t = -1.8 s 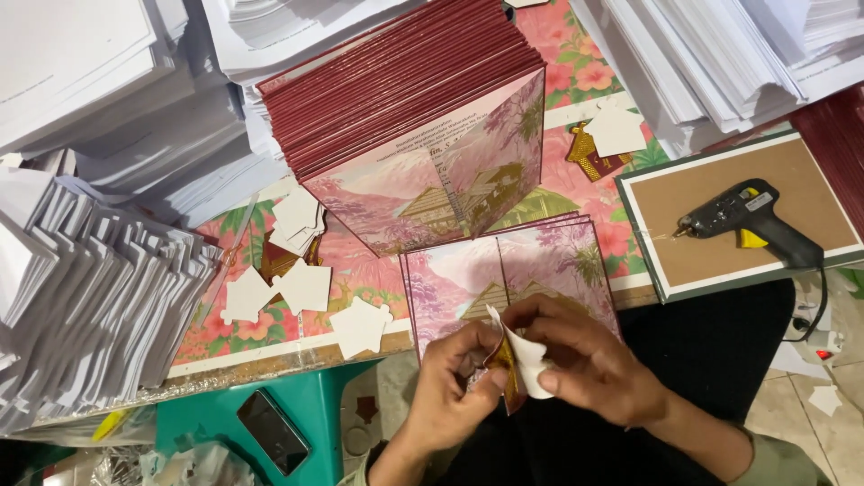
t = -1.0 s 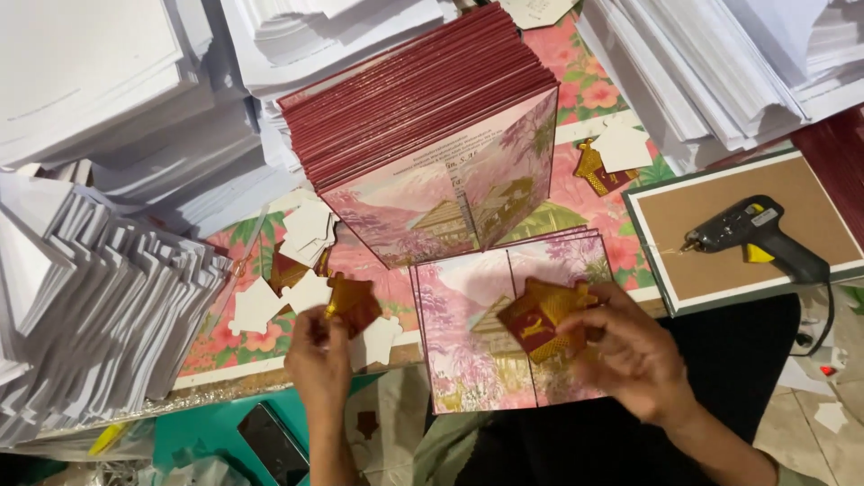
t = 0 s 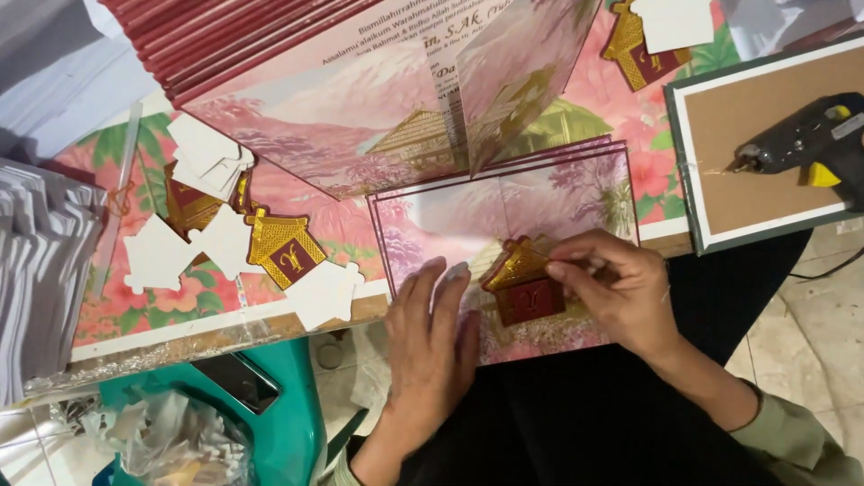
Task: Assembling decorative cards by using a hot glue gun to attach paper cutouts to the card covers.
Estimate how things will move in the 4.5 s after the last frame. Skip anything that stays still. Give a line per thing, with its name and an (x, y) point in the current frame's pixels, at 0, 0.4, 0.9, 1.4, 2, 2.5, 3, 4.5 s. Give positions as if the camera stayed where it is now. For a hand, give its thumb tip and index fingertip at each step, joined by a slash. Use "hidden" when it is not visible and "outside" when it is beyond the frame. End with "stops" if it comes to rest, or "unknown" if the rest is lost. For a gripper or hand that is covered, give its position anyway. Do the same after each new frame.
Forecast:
black hot glue gun: (818, 142) (818, 142) (818, 142) (818, 142) (818, 142) (820, 145) (859, 159) (549, 219)
pink illustrated card: (405, 108) (405, 108) (405, 108) (606, 60) (548, 279) (523, 264) (515, 267) (515, 267)
left hand: (469, 311)/(461, 275) (538, 369)/(512, 281) (536, 377)/(515, 280) (536, 374)/(513, 281) (517, 409)/(476, 300) (510, 365)/(480, 286) (517, 370)/(500, 324) (515, 397)/(539, 370)
right hand: (549, 271)/(552, 260) (537, 261)/(533, 257) (553, 123)/(599, 77) (774, 39)/(812, 9) (628, 252)/(641, 214) (777, 189)/outside (817, 204)/outside (585, 247)/(588, 212)

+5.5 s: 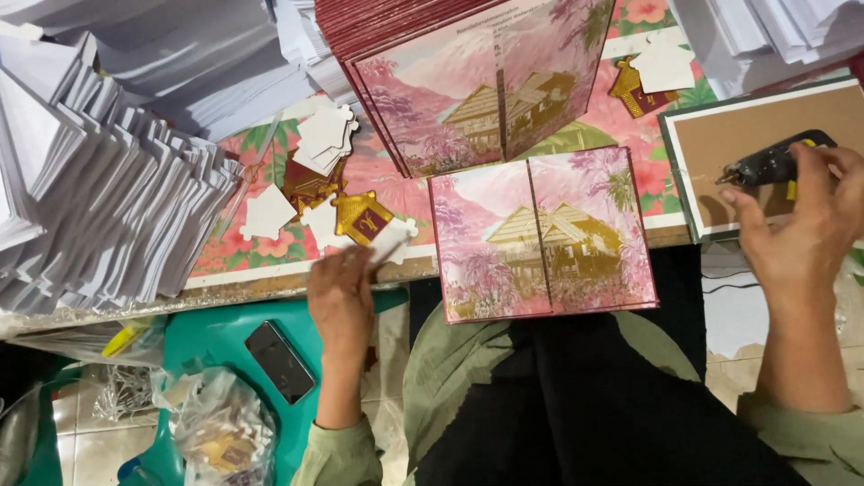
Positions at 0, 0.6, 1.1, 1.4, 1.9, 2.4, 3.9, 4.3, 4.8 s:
black hot glue gun: (780, 162) (799, 165) (799, 165) (799, 165) (799, 165) (799, 165) (555, 215) (561, 187) (640, 147)
gold house cutout with white back: (389, 240) (545, 236) (575, 208) (545, 246) (544, 239) (544, 245) hidden hidden hidden
pink illustrated card: (483, 84) (483, 84) (483, 84) (483, 84) (483, 84) (496, 79) (541, 242) stops
left hand: (367, 262)/(368, 247) (523, 247)/(513, 216) (520, 252)/(501, 208) (532, 296)/(504, 226) (554, 316)/(541, 245) (560, 325)/(540, 248) (550, 321)/(547, 293) (547, 320)/(550, 291) (462, 280)/(460, 263)
right hand: (723, 184)/(796, 148) (575, 241)/(568, 228) (602, 210)/(610, 179) (565, 248)/(567, 225) (559, 242)/(553, 223) (570, 66)/(598, 51) (569, 224)/(575, 189) (577, 193)/(584, 166) (655, 164)/(685, 138)

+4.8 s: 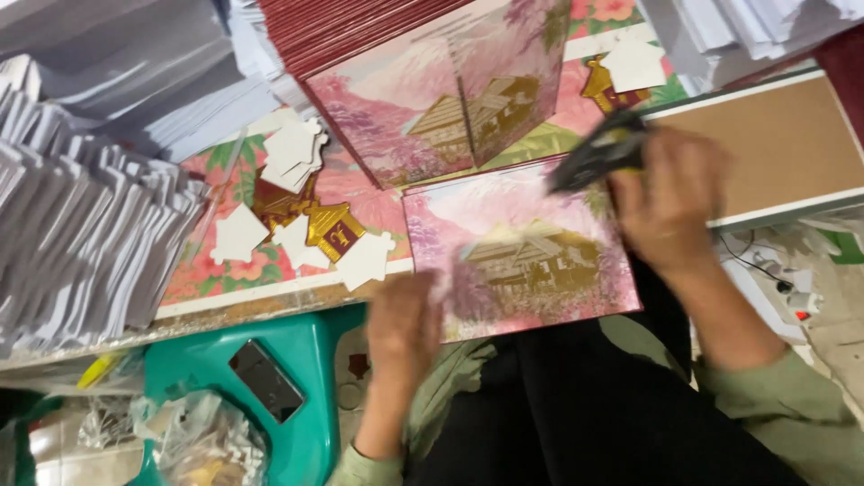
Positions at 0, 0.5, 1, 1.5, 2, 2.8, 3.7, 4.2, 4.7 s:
black hot glue gun: (607, 149) (747, 155) (747, 155) (747, 155) (747, 155) (734, 158) (770, 165) (770, 165) (751, 165)
translucent glue stick: (231, 173) (231, 173) (231, 173) (231, 173) (231, 173) (221, 179) (559, 299) (460, 287) (386, 278)
gold house cutout with white back: (365, 261) (340, 240) (534, 227) (525, 251) stops
left hand: (437, 292)/(435, 274) (341, 265)/(337, 258) (491, 259)/(484, 230) (532, 330)/(499, 249) (545, 348)/(514, 260) (228, 261)/(200, 241) (410, 266)/(468, 232) unknown
right hand: (624, 164)/(652, 136) (720, 182)/(809, 132) (565, 239)/(562, 254) (539, 265)/(548, 230) (528, 263)/(538, 237) (728, 193)/(781, 158) (677, 315)/(689, 223) outside (744, 207)/(801, 161)

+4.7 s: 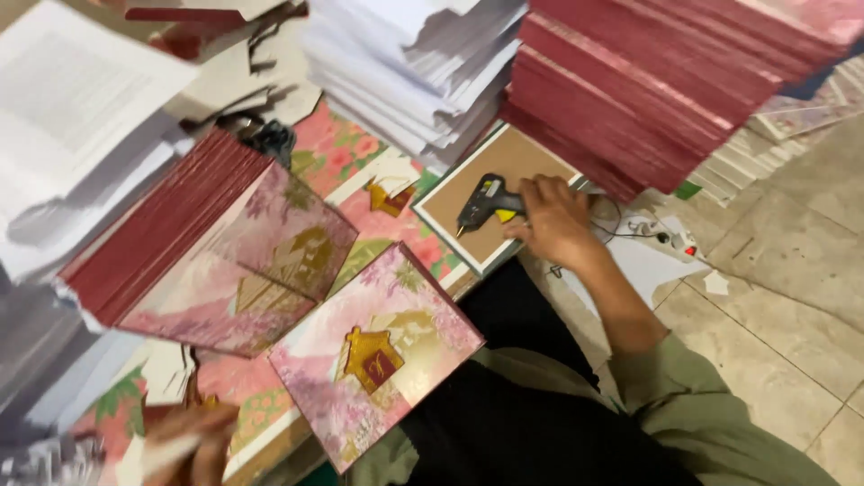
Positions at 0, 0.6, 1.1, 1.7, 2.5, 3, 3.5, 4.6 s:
black hot glue gun: (490, 200) (475, 220) (478, 221) (480, 217) (465, 204) (465, 204) (465, 204) (486, 193)
translucent glue stick: (175, 448) (360, 167) (481, 171) (478, 131) (507, 133) (507, 133) (507, 133) hidden
pink illustrated card: (250, 270) (250, 270) (250, 270) (250, 270) (250, 270) (233, 289) (265, 257) (369, 347)
stack of maroon-edged pink cards: (169, 227) (169, 227) (169, 227) (169, 227) (169, 227) (171, 226) (204, 192) (100, 310)
left hand: (231, 419)/(235, 404) (443, 212)/(441, 203) (459, 202)/(458, 193) (462, 201)/(453, 180) (216, 336)/(141, 346) (188, 339)/(184, 340) (213, 300)/(211, 306) (282, 399)/(251, 387)
right hand: (503, 228)/(516, 182) (518, 222)/(494, 211) (511, 220)/(495, 213) (515, 217)/(492, 211) (327, 247)/(327, 192) (270, 276)/(304, 191) (283, 227)/(318, 154) (491, 216)/(488, 191)

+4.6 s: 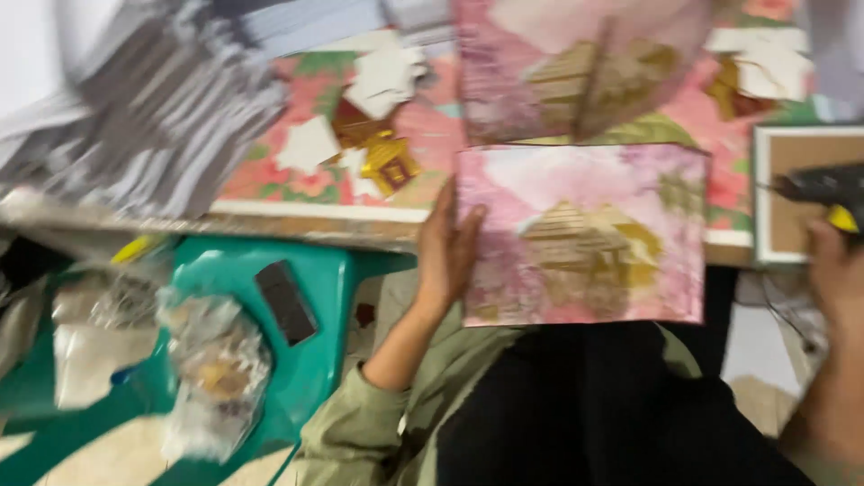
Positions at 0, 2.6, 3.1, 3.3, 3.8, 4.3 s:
black hot glue gun: (830, 189) hidden hidden hidden (781, 266) (613, 196)
translucent glue stick: hidden hidden hidden hidden outside (699, 81)
left hand: (480, 210)/(454, 173) (592, 299)/(595, 265) (581, 301)/(594, 277) (558, 298)/(582, 266) (555, 301)/(581, 284) (577, 310)/(583, 284)

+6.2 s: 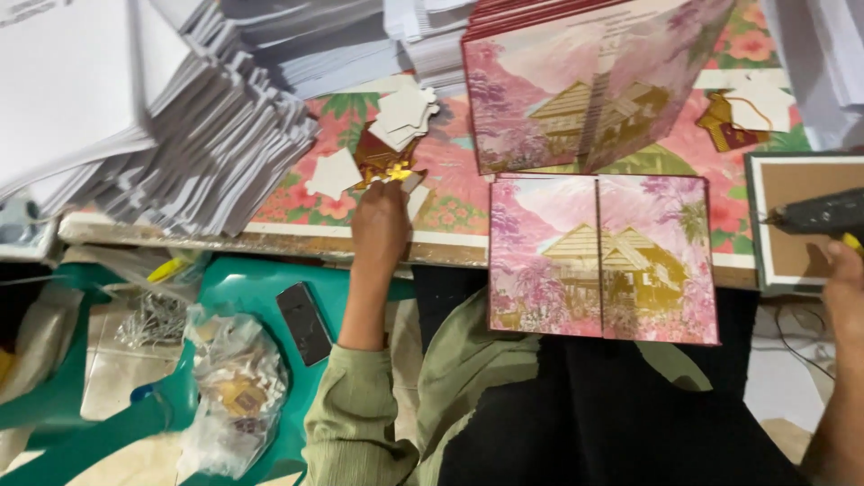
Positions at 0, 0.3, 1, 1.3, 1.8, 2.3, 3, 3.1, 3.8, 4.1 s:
black hot glue gun: hidden (863, 217) (863, 217) (863, 217) (863, 217) (863, 217) (849, 219) (854, 213) (628, 236) (647, 224)
translucent glue stick: hidden hidden outside outside outside outside outside outside (702, 139) (734, 131)
gold house cutout with white back: (393, 174) (462, 185) (611, 253) (602, 252) (602, 251) (605, 258) hidden hidden hidden hidden
pink illustrated card: (591, 92) (591, 92) (591, 92) (591, 92) (591, 92) (646, 78) (605, 259) stops
left hand: (402, 194)/(396, 200) (449, 209)/(459, 190) (561, 289)/(555, 232) (592, 333)/(586, 253) (600, 349)/(595, 263) (600, 349)/(593, 271) (586, 344)/(597, 315) stops

